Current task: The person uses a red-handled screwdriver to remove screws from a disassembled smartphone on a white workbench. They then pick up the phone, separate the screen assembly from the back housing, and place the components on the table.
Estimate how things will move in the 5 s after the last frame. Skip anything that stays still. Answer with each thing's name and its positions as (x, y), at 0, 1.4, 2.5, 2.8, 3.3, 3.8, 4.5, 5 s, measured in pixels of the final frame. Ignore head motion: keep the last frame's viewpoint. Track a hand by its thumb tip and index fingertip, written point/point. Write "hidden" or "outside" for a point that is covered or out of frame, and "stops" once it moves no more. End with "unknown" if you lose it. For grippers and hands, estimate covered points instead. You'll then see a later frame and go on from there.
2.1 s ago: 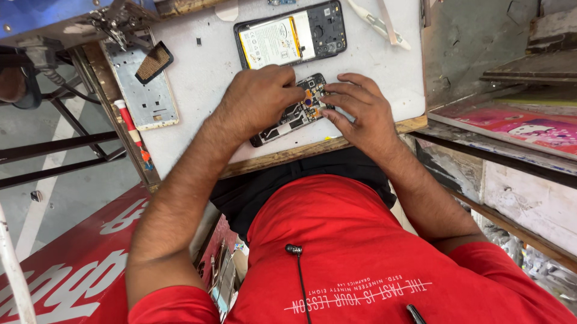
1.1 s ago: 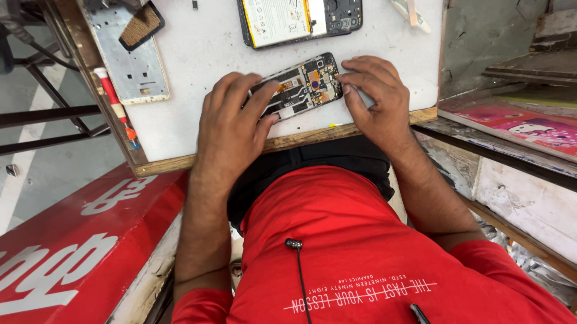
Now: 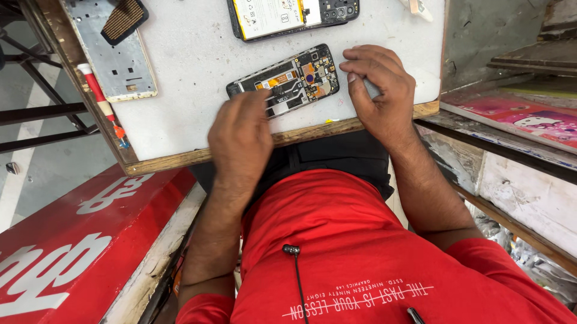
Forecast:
left hand: (267, 103)/(264, 93) (307, 87)/(300, 82) (278, 90)/(285, 77) (302, 75)/(293, 68) (309, 69)/(300, 56) (309, 66)/(301, 58) (322, 62)/(324, 45) (329, 63)/(326, 47)

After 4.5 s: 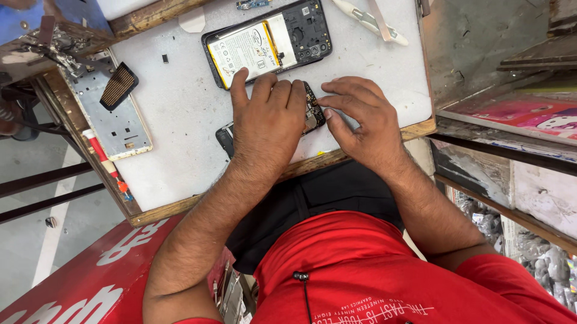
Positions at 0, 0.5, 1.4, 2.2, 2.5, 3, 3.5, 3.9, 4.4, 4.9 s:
left hand: (295, 102)/(295, 87) (302, 102)/(297, 89) (305, 97)/(296, 96) (284, 104)/(284, 102) (291, 109)/(290, 100) (291, 107)/(287, 91) (285, 108)/(282, 95) (282, 106)/(283, 95) (283, 101)/(281, 98) (294, 100)/(289, 81)

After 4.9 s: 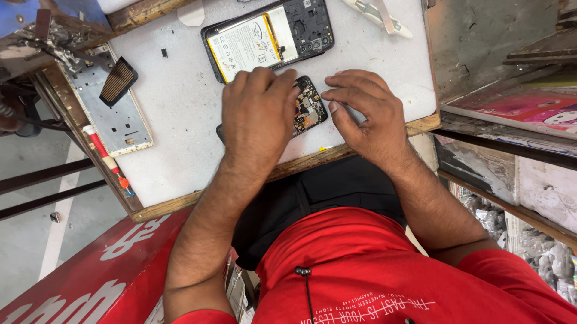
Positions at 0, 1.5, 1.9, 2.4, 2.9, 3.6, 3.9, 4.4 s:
small black camera module: hidden (287, 42) (280, 26) stops
left hand: (299, 95)/(293, 75) (284, 52)/(282, 35) (290, 93)/(299, 73) (297, 100)/(301, 83) (297, 101)/(302, 83) (300, 98)/(311, 82) (302, 96)/(306, 72) (299, 97)/(303, 83)

